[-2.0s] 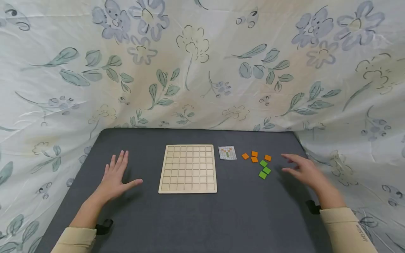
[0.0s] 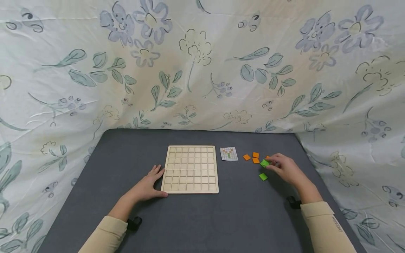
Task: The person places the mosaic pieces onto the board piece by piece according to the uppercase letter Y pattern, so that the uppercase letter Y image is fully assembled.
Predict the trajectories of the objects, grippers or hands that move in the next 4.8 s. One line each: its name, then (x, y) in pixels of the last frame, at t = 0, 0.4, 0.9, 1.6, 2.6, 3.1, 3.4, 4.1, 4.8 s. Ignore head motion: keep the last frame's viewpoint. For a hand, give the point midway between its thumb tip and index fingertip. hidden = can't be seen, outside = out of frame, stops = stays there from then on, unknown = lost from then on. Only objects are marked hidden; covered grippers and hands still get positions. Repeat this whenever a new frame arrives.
green square mosaic tile: (266, 163) (260, 160) (252, 160) (242, 158) (223, 159) (214, 163) (208, 164) (194, 173) (191, 177)
right hand: (268, 166) (262, 163) (254, 162) (243, 160) (224, 162) (215, 165) (209, 166) (195, 174) (191, 179)

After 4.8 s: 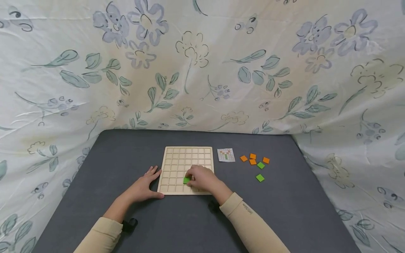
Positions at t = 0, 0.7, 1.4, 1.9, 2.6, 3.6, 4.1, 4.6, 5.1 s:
green square mosaic tile: (261, 165) (261, 165) (261, 165) (261, 165) (261, 165) (260, 165) (260, 166) (260, 162) (249, 158)
right hand: (187, 183) (191, 174) (209, 165) (223, 162) (248, 162) (263, 167) (263, 167) (262, 164) (250, 160)

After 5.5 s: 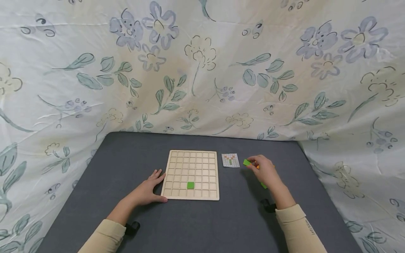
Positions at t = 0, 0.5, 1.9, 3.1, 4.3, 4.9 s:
green square mosaic tile: (247, 163) (236, 162) (209, 166) (193, 178) (193, 174) (193, 174)
right hand: (249, 165) (238, 164) (210, 167) (193, 179) (199, 168) (209, 165)

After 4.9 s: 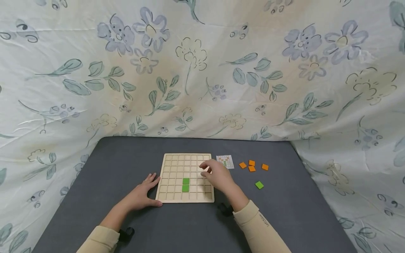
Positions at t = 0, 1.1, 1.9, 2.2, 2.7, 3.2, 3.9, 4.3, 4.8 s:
green square mosaic tile: (259, 185) (259, 185) (259, 185) (259, 185) (256, 182) (255, 180) (240, 169) (231, 169) (218, 167)
right hand: (201, 172) (236, 170) (256, 174) (260, 181) (259, 185) (258, 183) (242, 173) (232, 171) (220, 170)

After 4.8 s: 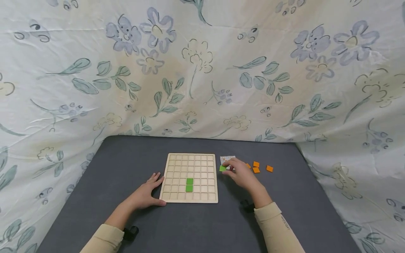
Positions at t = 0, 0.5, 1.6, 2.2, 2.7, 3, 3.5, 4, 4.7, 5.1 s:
green square mosaic tile: (223, 169) (214, 168) (198, 169) (192, 173) (191, 175) stops
right hand: (224, 171) (214, 170) (199, 170) (192, 174) (191, 176) (189, 175) (192, 171) (200, 169) (216, 168) (223, 171)

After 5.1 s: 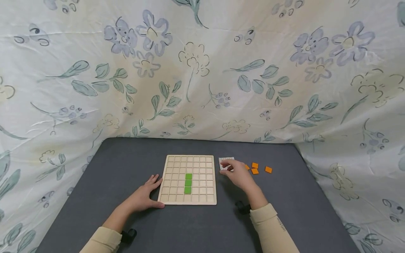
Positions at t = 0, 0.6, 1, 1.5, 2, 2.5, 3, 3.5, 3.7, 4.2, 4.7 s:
orange square mosaic tile: (268, 169) (268, 169) (268, 169) (268, 169) (268, 169) (268, 170) (268, 176) (258, 171) (253, 170) (239, 169) (227, 171)
right hand: (222, 169) (235, 169) (245, 169) (256, 169) (267, 168) (271, 170) (271, 176) (261, 172) (255, 171) (240, 170) (229, 171)

